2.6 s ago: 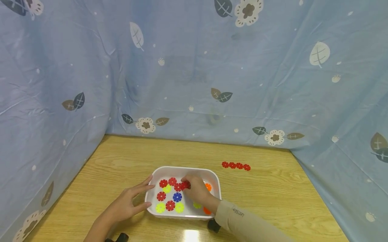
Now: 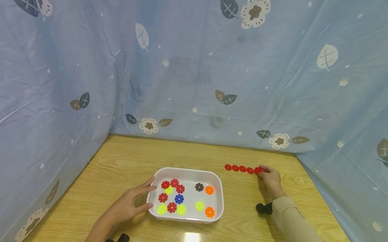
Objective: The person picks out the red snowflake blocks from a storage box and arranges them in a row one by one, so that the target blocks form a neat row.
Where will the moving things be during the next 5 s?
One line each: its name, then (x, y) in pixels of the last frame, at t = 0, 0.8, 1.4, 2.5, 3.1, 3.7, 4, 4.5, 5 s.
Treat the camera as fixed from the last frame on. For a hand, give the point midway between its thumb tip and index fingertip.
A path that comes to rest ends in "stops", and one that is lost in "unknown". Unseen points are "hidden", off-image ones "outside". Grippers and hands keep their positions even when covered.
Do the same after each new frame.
right hand: (262, 171) (263, 171) (251, 167) (181, 189) (168, 202) (171, 209) (171, 210) (171, 211) (170, 208)

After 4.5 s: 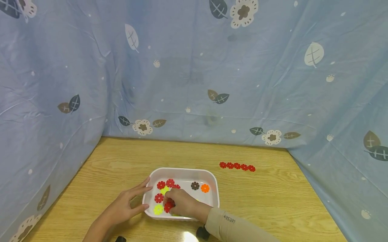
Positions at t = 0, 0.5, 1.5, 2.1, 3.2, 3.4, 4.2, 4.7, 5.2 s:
red snowflake block: (169, 207) (168, 204) (198, 174) (227, 166) (222, 172) stops
right hand: (168, 211) (166, 208) (200, 175) (230, 167) (226, 173) (227, 172) (198, 178) (176, 180) (175, 187)

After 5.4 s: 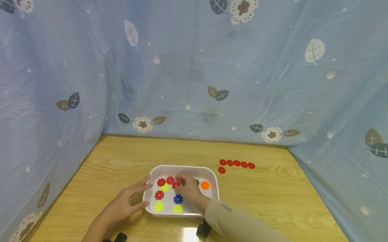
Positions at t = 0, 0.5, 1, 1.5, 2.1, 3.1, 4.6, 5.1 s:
red snowflake block: (176, 185) (176, 187) (177, 185) (174, 183) (196, 173) (230, 170) hidden (229, 170)
right hand: (175, 185) (175, 189) (175, 188) (175, 185) (198, 173) (233, 170) (219, 169) (183, 179)

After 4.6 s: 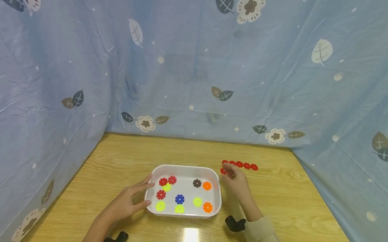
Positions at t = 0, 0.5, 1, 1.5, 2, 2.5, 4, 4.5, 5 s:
right hand: (222, 171) (185, 180) (162, 187) (161, 194) (161, 197) (162, 201) stops

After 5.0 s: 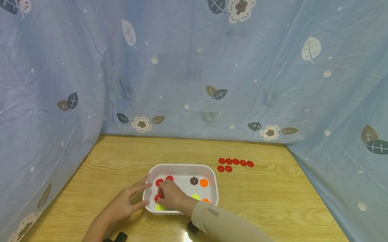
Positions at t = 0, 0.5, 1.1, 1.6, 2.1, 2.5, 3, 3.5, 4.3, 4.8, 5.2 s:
red snowflake block: (158, 198) (159, 197) (160, 194) (185, 182) (227, 171) (237, 170) stops
right hand: (159, 201) (160, 199) (160, 195) (186, 183) (229, 172) (240, 170) (241, 169) (238, 168) (186, 174) (169, 174) (168, 176)

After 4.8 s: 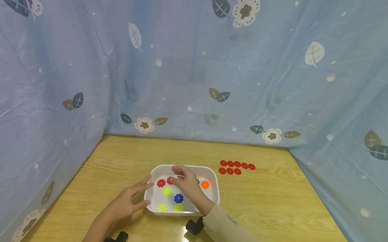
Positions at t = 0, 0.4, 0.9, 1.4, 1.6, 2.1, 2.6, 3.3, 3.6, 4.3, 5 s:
red snowflake block: (170, 180) (170, 180) (171, 181) (173, 182) (173, 183) (174, 182) (176, 180) (188, 173) (203, 168) (237, 166) (246, 172)
right hand: (172, 174) (170, 177) (170, 181) (171, 184) (172, 185) (173, 186) (174, 182) (188, 173) (203, 169) (238, 166) (248, 171)

